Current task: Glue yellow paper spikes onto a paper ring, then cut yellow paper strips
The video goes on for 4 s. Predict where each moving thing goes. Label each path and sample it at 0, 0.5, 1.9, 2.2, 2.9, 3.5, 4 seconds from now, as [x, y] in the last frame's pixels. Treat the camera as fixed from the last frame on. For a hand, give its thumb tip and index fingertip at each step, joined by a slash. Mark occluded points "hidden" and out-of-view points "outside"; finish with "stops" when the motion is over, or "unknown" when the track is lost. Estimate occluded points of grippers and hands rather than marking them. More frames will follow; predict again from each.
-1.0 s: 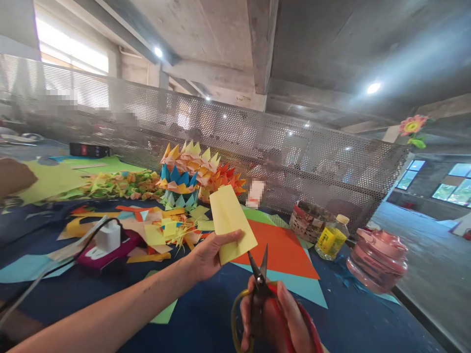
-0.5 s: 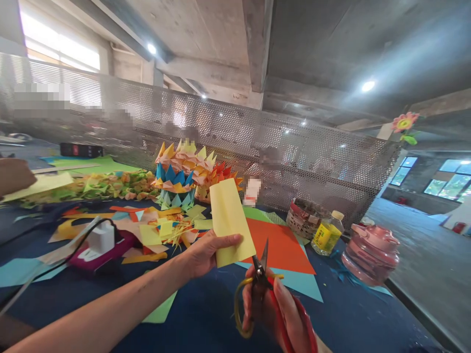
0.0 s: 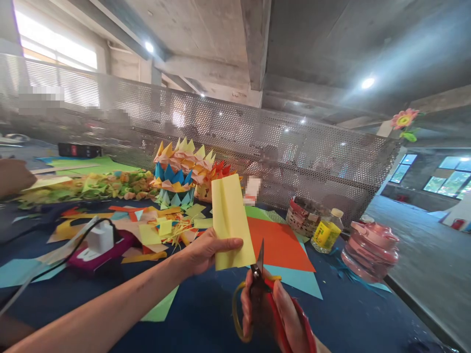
folded yellow paper sheet: [231, 222] [227, 217] [231, 224] [229, 222] [236, 227] [234, 231] [233, 235]
left hand: [244, 243]/[246, 238] [241, 239]/[243, 233] [243, 251]/[247, 243] [242, 250]/[245, 241] [248, 257]/[251, 248] [242, 234]/[241, 231] [242, 236]/[242, 232]
right hand: [277, 278]/[248, 286] [278, 281]/[249, 291] [261, 292]/[247, 275] unknown

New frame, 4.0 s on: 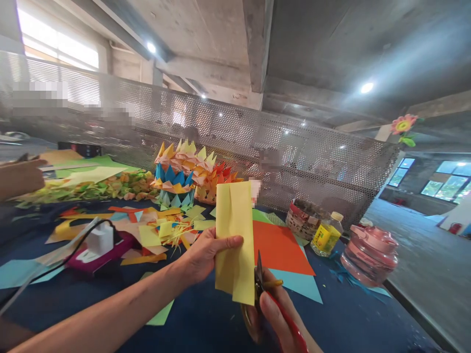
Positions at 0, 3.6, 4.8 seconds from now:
folded yellow paper sheet: [235, 238] [229, 230] [238, 247]
left hand: [244, 239]/[243, 235] [236, 233]/[235, 229] [248, 255]/[248, 248]
right hand: [262, 295]/[245, 276] [253, 287]/[250, 316] unknown

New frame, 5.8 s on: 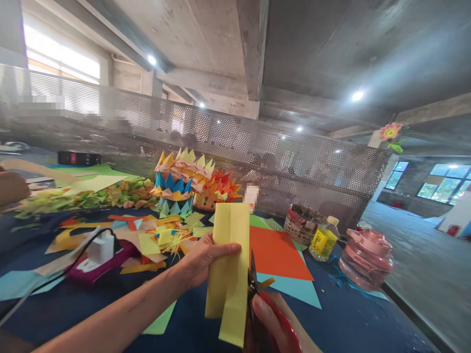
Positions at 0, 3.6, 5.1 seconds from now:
folded yellow paper sheet: [229, 261] [231, 269] [237, 275]
left hand: [242, 247]/[241, 242] [246, 250]/[246, 253] [252, 261]/[253, 263]
right hand: [259, 330]/[242, 309] [263, 297]/[244, 296] unknown

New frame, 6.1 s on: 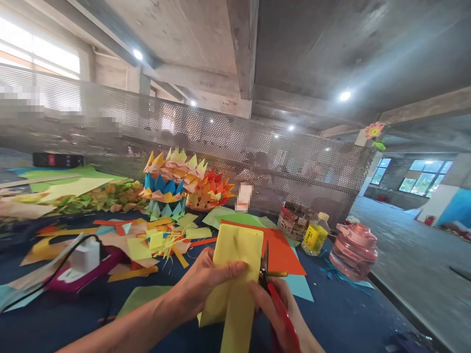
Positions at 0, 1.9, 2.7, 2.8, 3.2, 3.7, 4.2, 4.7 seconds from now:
red and yellow handled scissors: [266, 284] [261, 289] [279, 269] [272, 269] [261, 270] [276, 279] stops
folded yellow paper sheet: [233, 278] [226, 299] [222, 296] [220, 291] [221, 293] [238, 272] [241, 290] [237, 278]
yellow paper strip: hidden [238, 304] [233, 302] [232, 300] [235, 298] [243, 268] [243, 256] [207, 236]
left hand: [247, 266]/[251, 266] [246, 255]/[246, 256] [240, 246]/[234, 249] [235, 239]/[229, 243] [220, 224]/[221, 230] [215, 220]/[206, 214] [237, 253]/[237, 255] [210, 230]/[212, 228]
right hand: [254, 290]/[242, 285] [264, 307]/[248, 269] [267, 262]/[265, 264] [263, 267]/[267, 260] [257, 272]/[249, 265] [244, 281]/[240, 278] [245, 284]/[240, 278] [244, 278]/[242, 273]

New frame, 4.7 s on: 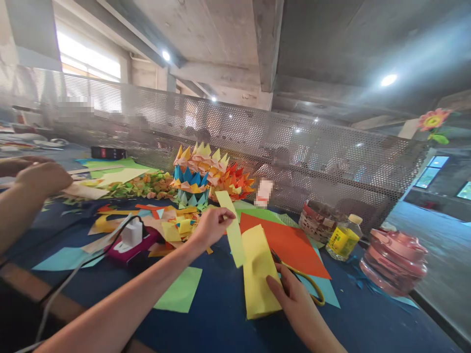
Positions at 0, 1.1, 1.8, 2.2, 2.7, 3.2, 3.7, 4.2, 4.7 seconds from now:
folded yellow paper sheet: [260, 272] [266, 256] [267, 245] [256, 254] [260, 273] [254, 268] [254, 269] [257, 274] [262, 270]
yellow paper strip: [232, 227] [198, 220] stops
left hand: [234, 222]/[236, 220] [259, 241]/[263, 248] [263, 249]/[267, 243] [259, 244]/[259, 239] [261, 257]/[266, 244] [261, 270]/[270, 259] [259, 270]/[268, 258] [257, 269]/[267, 259] [257, 261]/[270, 253]
right hand: [267, 273]/[264, 268] [281, 266]/[274, 255] [283, 271]/[285, 281] [269, 288]/[270, 281] [265, 293]/[268, 264] [260, 303]/[270, 257] [257, 302]/[271, 256] [265, 280]/[268, 263] [272, 274]/[268, 265]

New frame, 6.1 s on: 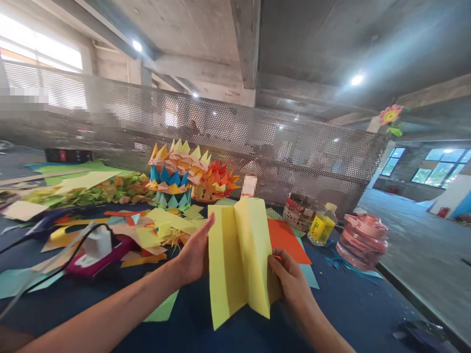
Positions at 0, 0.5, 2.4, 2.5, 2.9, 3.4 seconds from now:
red and yellow handled scissors: [286, 267] [286, 267] [278, 256] [278, 257] [276, 258] [289, 260]
folded yellow paper sheet: [241, 258] [240, 253] [223, 233] [221, 230] [220, 220] [233, 222]
left hand: [220, 216]/[241, 231] [231, 240]/[233, 231] [220, 223]/[220, 217] [218, 219]/[219, 214] [217, 214]/[216, 206] [227, 233]/[227, 216]
right hand: [267, 253]/[269, 256] [283, 242]/[285, 243] [276, 248]/[270, 246] unknown

